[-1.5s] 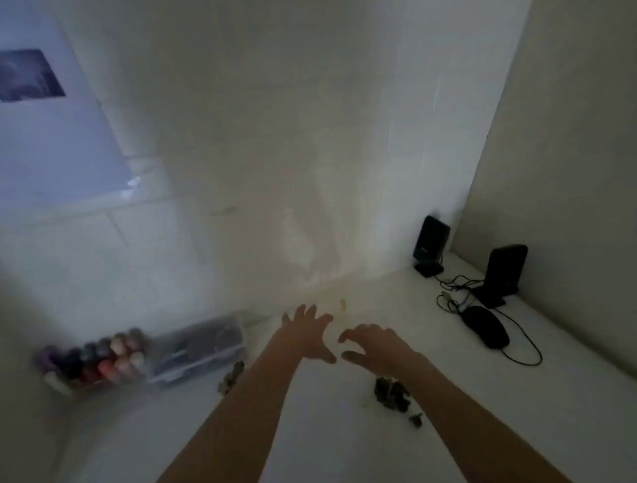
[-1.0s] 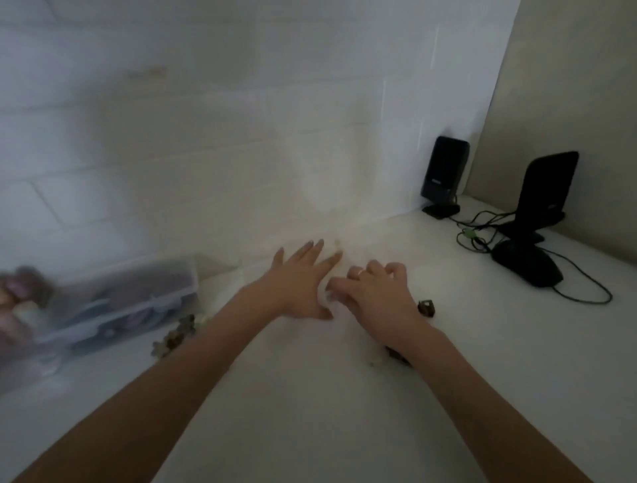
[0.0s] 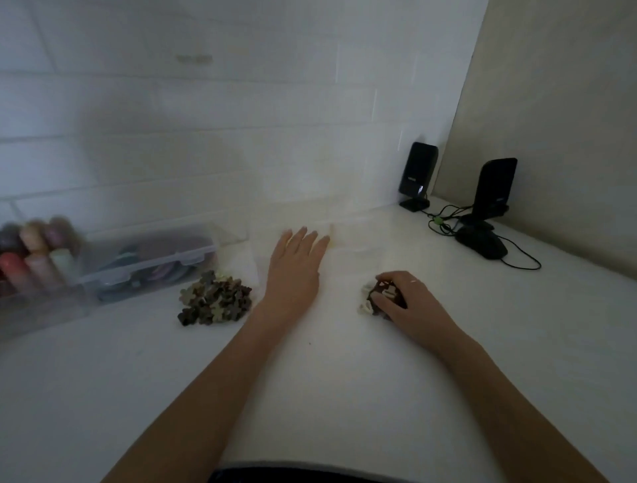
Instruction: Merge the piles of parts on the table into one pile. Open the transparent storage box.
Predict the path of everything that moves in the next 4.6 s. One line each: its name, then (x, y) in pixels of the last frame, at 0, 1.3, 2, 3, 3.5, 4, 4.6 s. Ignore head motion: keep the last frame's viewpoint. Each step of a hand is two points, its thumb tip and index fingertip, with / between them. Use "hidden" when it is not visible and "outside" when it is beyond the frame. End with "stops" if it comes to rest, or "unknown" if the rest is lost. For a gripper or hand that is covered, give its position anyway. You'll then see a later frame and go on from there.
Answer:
transparent storage box with yellow handle: (323, 249) (333, 255) (333, 255) (333, 255) (338, 252) (328, 237) (322, 236)
pile of flower-shaped clips: (214, 300) (230, 319) (380, 316) (382, 334) (367, 312) stops
pile of rectangular clips: (383, 298) (374, 309) (392, 308) (411, 307) (404, 305) (398, 299) (398, 299)
brown rectangular clip: hidden hidden hidden hidden hidden (394, 287) (277, 265)
left hand: (307, 278)/(318, 242) (210, 286)/(232, 290) (352, 287)/(356, 278) (291, 258)/(288, 257) (282, 236)/(277, 247) (264, 234)/(266, 226) (266, 238)/(270, 229)
right hand: (374, 294)/(375, 280) (228, 300)/(226, 292) (386, 278)/(377, 279) (348, 349)/(341, 290) (400, 289)/(396, 281) (388, 294)/(394, 278) (282, 267)/(279, 264)

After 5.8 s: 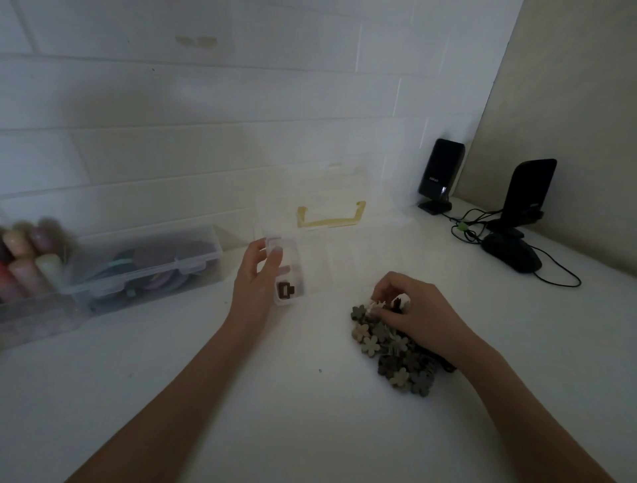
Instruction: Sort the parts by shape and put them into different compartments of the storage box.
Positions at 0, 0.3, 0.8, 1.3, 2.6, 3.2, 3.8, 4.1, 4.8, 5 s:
cream clip: (374, 308) (372, 291) (360, 287) (315, 293) (310, 291) (313, 294) hidden hidden hidden hidden
grey-brown flower clip: (358, 314) (358, 314) (358, 314) hidden (362, 322) (342, 287) (319, 296) (318, 298) stops
left hand: (277, 247)/(279, 241) (283, 244)/(281, 239) (281, 247)/(286, 244) (277, 246)/(285, 246) (268, 245)/(277, 244) (271, 247)/(282, 246) (278, 245)/(291, 248) (276, 247)/(287, 247) (274, 244)/(284, 251) (273, 244)/(284, 252)
right hand: (373, 308)/(374, 300) (369, 300)/(366, 280) (360, 286)/(361, 281) (339, 290)/(323, 280) (360, 323)/(361, 314) (349, 293)/(349, 289) (344, 296)/(338, 286) (366, 323)/(345, 309) (374, 322)/(359, 311) (364, 328)/(349, 315)

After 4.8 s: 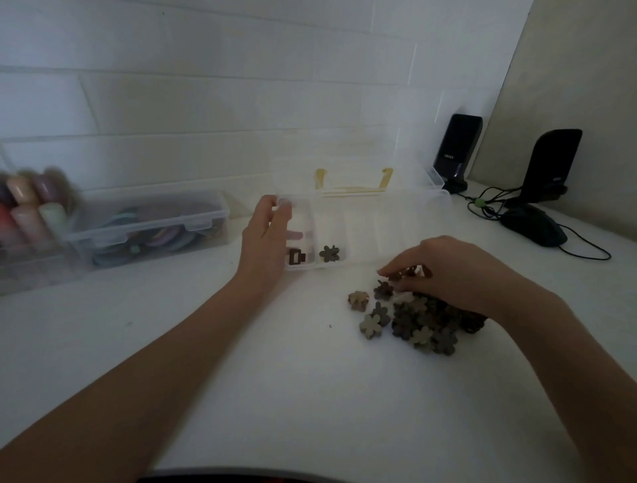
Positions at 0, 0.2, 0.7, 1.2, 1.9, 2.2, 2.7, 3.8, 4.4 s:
transparent storage box with yellow handle: (360, 216) (360, 216) (361, 216) (370, 218) (366, 217) (366, 217) (372, 218) stops
brown rectangular clip: (297, 257) (297, 257) (300, 259) (305, 261) (301, 259) (301, 260) (304, 261) (309, 263) (307, 266)
grey-brown flower clip: (329, 254) (330, 254) (332, 256) (339, 259) (335, 257) (335, 258) (337, 257) (345, 260) (342, 261)
grey-brown flower clip: (403, 301) (392, 299) (374, 235) (345, 242) (327, 250) (328, 251) (331, 251) (337, 249) hidden
tan flower clip: (358, 300) (358, 300) (358, 300) (358, 300) (359, 302) (353, 285) hidden (361, 240) (338, 248)
left hand: (283, 199)/(294, 205) (283, 198)/(294, 207) (286, 198)/(297, 208) (298, 201)/(307, 210) (289, 198)/(300, 208) (293, 198)/(302, 208) (296, 203)/(307, 213) (302, 205)/(313, 210) (298, 205)/(310, 215)
right hand: (389, 280)/(372, 269) (378, 286)/(362, 273) (378, 236)/(376, 226) (353, 252)/(352, 250) (356, 300)/(339, 289) (345, 296)/(347, 277) (350, 275)/(327, 258) (354, 247)/(365, 231) (364, 251)/(359, 253)

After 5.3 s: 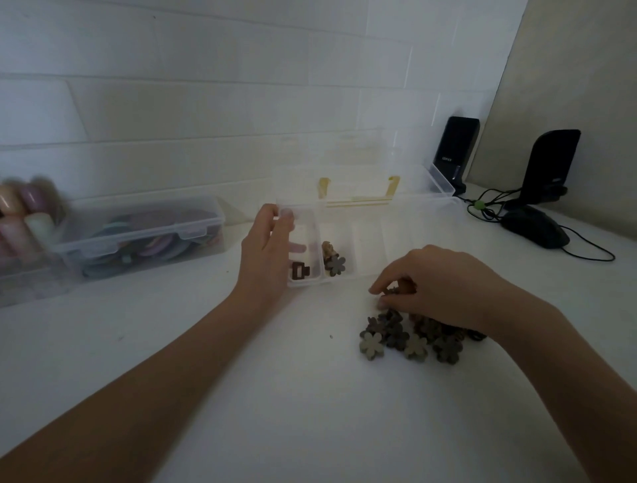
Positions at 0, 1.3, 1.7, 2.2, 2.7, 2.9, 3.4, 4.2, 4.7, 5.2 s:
transparent storage box with yellow handle: (364, 224) (371, 222) (360, 219) (363, 220) (388, 225) (385, 226) (382, 225) (355, 220) (365, 223) (381, 226)
brown rectangular clip: (301, 271) (301, 271) (295, 267) (296, 267) (313, 275) (311, 276) (310, 275) (292, 267) (298, 270) (309, 274)
grey-brown flower clip: (336, 264) (337, 266) (330, 262) (332, 262) (349, 273) (346, 274) (346, 271) (326, 260) (334, 266) (341, 275)
tan flower clip: (328, 249) (330, 249) (323, 246) (325, 246) (345, 256) (341, 258) (331, 252) (317, 244) (326, 252) hidden
cream clip: (385, 298) (362, 269) (356, 265) hidden hidden hidden hidden hidden hidden hidden
grey-brown flower clip: (392, 295) (392, 295) (392, 295) (353, 270) (345, 237) (342, 241) (339, 237) (315, 232) (325, 234) (338, 237)
grey-brown flower clip: (391, 319) (391, 319) (391, 319) (391, 319) hidden hidden hidden (389, 319) (359, 255) (346, 265)
left hand: (285, 208)/(295, 220) (293, 209)/(303, 220) (278, 204)/(290, 215) (287, 203)/(300, 212) (306, 212)/(317, 222) (302, 213)/(312, 221) (300, 212)/(309, 224) (273, 205)/(284, 218) (286, 209)/(294, 220) (300, 213)/(308, 223)
right hand: (371, 295)/(365, 288) (393, 248)/(370, 248) (392, 272)/(384, 277) (356, 275)/(351, 267) (356, 243)/(352, 231) (359, 254)/(355, 267) (361, 254)/(349, 248) (383, 311)/(378, 316) (366, 261)/(364, 247) (353, 267)/(339, 265)

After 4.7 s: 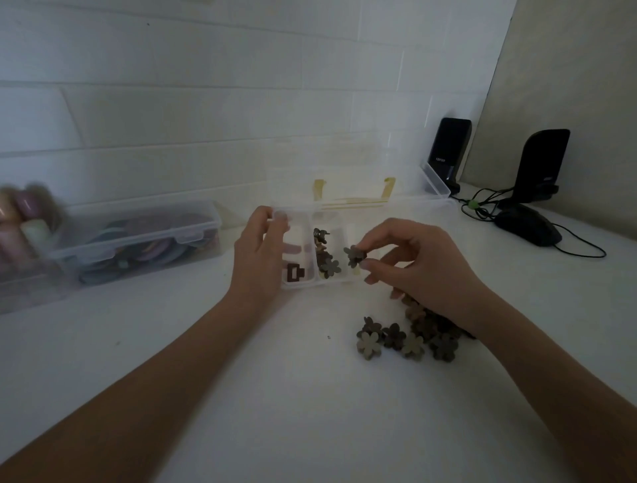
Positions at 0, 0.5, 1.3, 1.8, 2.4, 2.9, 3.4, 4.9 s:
transparent storage box with yellow handle: (360, 224) (376, 227) (371, 226) (370, 226) (371, 226) (375, 227) (372, 227) (369, 226)
grey-brown flower clip: (320, 236) (334, 239) (327, 241) hidden hidden hidden hidden hidden
grey-brown flower clip: (354, 256) (343, 266) (338, 240) (337, 240) (338, 240) (340, 241) (335, 239) (333, 240)
grey-brown flower clip: (370, 327) (370, 327) (370, 327) (369, 326) (350, 259) (345, 251) (333, 254) (330, 257)
beige flower clip: (369, 345) (369, 345) (369, 345) (369, 345) (369, 345) (369, 345) (369, 345) (356, 257)
left hand: (282, 212)/(290, 222) (296, 216)/(304, 225) (291, 214)/(300, 224) (289, 214)/(300, 223) (292, 215)/(298, 226) (295, 214)/(302, 227) (293, 218)/(301, 225) (289, 214)/(295, 229)
right hand: (362, 262)/(359, 248) (349, 268)/(336, 266) (350, 265)/(348, 270) (362, 319)/(359, 320) (353, 252)/(365, 259) (351, 256)/(355, 260) (349, 257)/(334, 249) (362, 251)/(361, 250)

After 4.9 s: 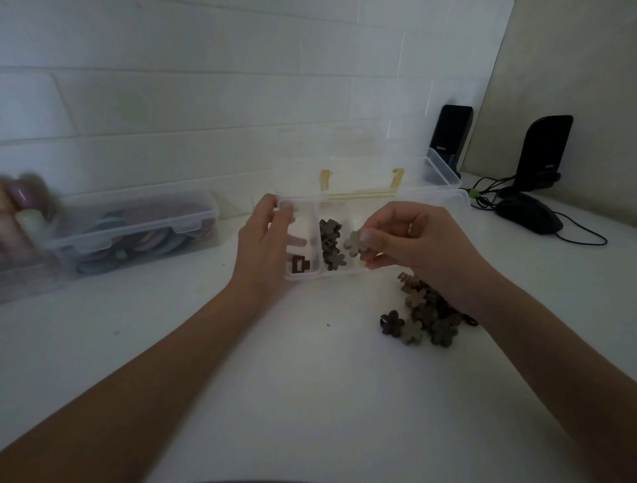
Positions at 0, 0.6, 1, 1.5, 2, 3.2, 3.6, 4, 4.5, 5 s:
transparent storage box with yellow handle: (368, 214) (372, 215) (374, 215) (371, 215) (344, 211) (348, 217) (349, 217) (347, 217) (346, 213) (374, 222)
brown rectangular clip: (301, 264) (302, 265) (304, 265) (302, 264) (289, 258) (276, 260) (276, 259) (276, 261) (276, 261) (312, 284)
cream clip: hidden hidden hidden (363, 264) hidden (331, 261) (330, 261) (330, 261) (331, 259) hidden
grey-brown flower clip: (332, 228) (334, 229) (335, 229) (333, 228) (316, 223) (303, 225) (303, 224) (303, 226) (304, 225) hidden
beige flower clip: (355, 244) (349, 237) (344, 251) (339, 250) (326, 240) (309, 255) (309, 254) (309, 255) (310, 253) (353, 265)
small tan clip: (408, 282) (408, 282) (408, 282) (408, 282) (408, 282) (367, 235) (363, 257) (365, 257) (364, 256) hidden
dark brown flower clip: (391, 323) (391, 323) (391, 323) (391, 323) (391, 323) (391, 323) (391, 323) (391, 323) (373, 305) (355, 235)
left hand: (287, 202)/(293, 217) (291, 204)/(298, 216) (292, 204)/(303, 214) (287, 203)/(297, 216) (268, 196)/(282, 213) (260, 222)/(272, 207) (257, 221)/(271, 206) (256, 221)/(269, 210) (259, 215)/(270, 211) (302, 231)/(312, 233)
right hand: (362, 238)/(361, 237) (353, 244)/(354, 240) (349, 248)/(343, 236) (388, 232)/(365, 238) (419, 223)/(409, 245) (382, 235)/(360, 229) (385, 245)/(372, 249) (386, 281)/(379, 293) (364, 315)/(367, 304) (351, 241)/(359, 231)

